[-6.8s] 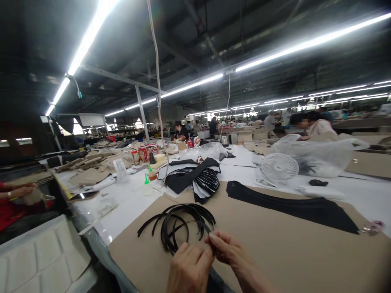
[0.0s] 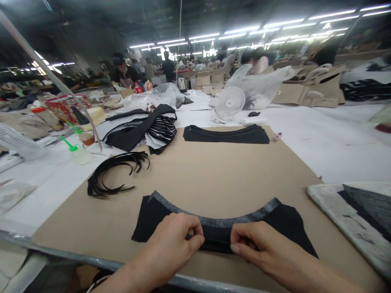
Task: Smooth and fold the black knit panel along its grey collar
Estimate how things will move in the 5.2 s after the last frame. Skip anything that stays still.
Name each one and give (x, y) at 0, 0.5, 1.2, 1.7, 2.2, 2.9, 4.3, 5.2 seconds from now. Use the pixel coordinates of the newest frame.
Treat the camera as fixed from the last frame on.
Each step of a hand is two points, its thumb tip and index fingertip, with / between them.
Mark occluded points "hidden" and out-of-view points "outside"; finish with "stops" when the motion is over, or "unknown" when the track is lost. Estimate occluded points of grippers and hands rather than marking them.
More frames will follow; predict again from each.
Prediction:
narrow black strip: (217, 243) (214, 228) (211, 225) (211, 225) (211, 224) (215, 224) (211, 227) (218, 228)
left hand: (200, 236)/(201, 244) (200, 220)/(198, 225) (198, 219)/(197, 226) (198, 218)/(197, 225) (198, 217)/(197, 225) (212, 239)/(229, 229) (228, 238)/(234, 229) (248, 229)/(259, 221)
right hand: (235, 245)/(242, 257) (229, 224)/(232, 234) (226, 221)/(230, 233) (225, 220)/(231, 232) (224, 219)/(229, 231) (228, 220)/(230, 218) (256, 220)/(265, 212) (282, 209)/(274, 201)

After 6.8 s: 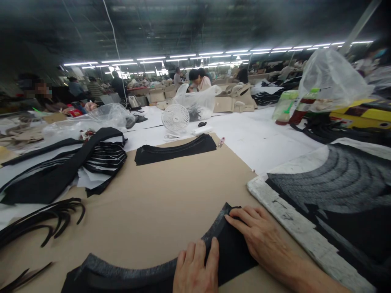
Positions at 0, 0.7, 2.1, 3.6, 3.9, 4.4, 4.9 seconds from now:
black knit panel with grey collar edge: (169, 280) outside outside outside outside outside outside
narrow black strip: (169, 273) (156, 290) (159, 282) (148, 284) (151, 282) (151, 282) (155, 280)
left hand: (206, 254)/(214, 239) outside/(156, 286) (115, 280)/(107, 279) (50, 269)/(68, 255) (68, 284)/(83, 268) (70, 284)/(77, 279) (74, 283)/(86, 268)

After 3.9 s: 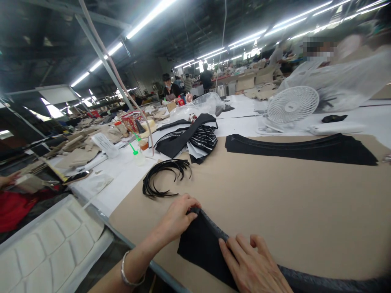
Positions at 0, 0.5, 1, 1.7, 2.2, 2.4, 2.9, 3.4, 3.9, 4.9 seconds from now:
black knit panel with grey collar edge: (260, 282) (261, 283) (263, 284) (264, 283) (261, 280) (261, 280) (261, 280) (260, 280) (256, 279) (258, 270)
narrow black strip: (263, 270) (264, 271) (266, 271) (266, 270) (264, 268) (264, 268) (264, 269) (263, 269) (259, 268) (261, 261)
left hand: (193, 215)/(200, 211) (196, 217)/(201, 217) (196, 217)/(201, 213) (196, 217)/(201, 212) (193, 216)/(200, 210) (193, 216)/(200, 211) (193, 216)/(199, 211) (196, 221)/(206, 223) (191, 226)/(204, 219) (190, 209)/(193, 208)
right hand: (232, 255)/(221, 243) (235, 259)/(221, 242) (230, 257)/(222, 243) (236, 257)/(224, 241) (237, 256)/(223, 240) (237, 257)/(224, 241) (235, 258)/(224, 243) (235, 255)/(222, 242) (235, 254)/(221, 241) (216, 221)/(211, 213)

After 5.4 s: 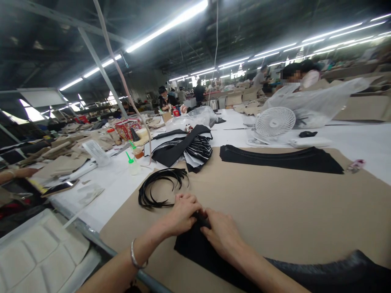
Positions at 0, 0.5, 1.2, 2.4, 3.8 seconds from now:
black knit panel with grey collar edge: (258, 277) (255, 273) (251, 266) (250, 261) (254, 275)
narrow black strip: (260, 265) (257, 263) (253, 261) (252, 258) (256, 262)
left hand: (193, 219)/(203, 217) (193, 213)/(199, 214) (190, 208)/(195, 213) (181, 205)/(190, 207) (195, 227)/(209, 227)
right hand: (207, 227)/(204, 219) (202, 220)/(200, 216) (203, 221)/(195, 218) (203, 226)/(194, 218) (215, 234)/(212, 232)

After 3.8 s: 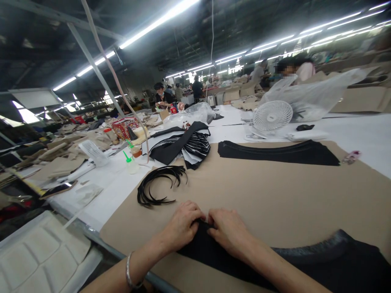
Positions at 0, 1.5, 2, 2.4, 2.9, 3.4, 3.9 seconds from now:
left hand: (194, 223)/(207, 223) (200, 232)/(212, 233) (200, 238)/(218, 235) (217, 241)/(229, 233) (226, 244)/(239, 246) (228, 254)/(245, 244) (228, 267)/(235, 247)
right hand: (213, 229)/(211, 227) (231, 242)/(228, 242) (235, 246)/(236, 246) (240, 251)/(242, 245) (254, 254)/(250, 251) (267, 256)/(266, 264) (269, 258)/(269, 270)

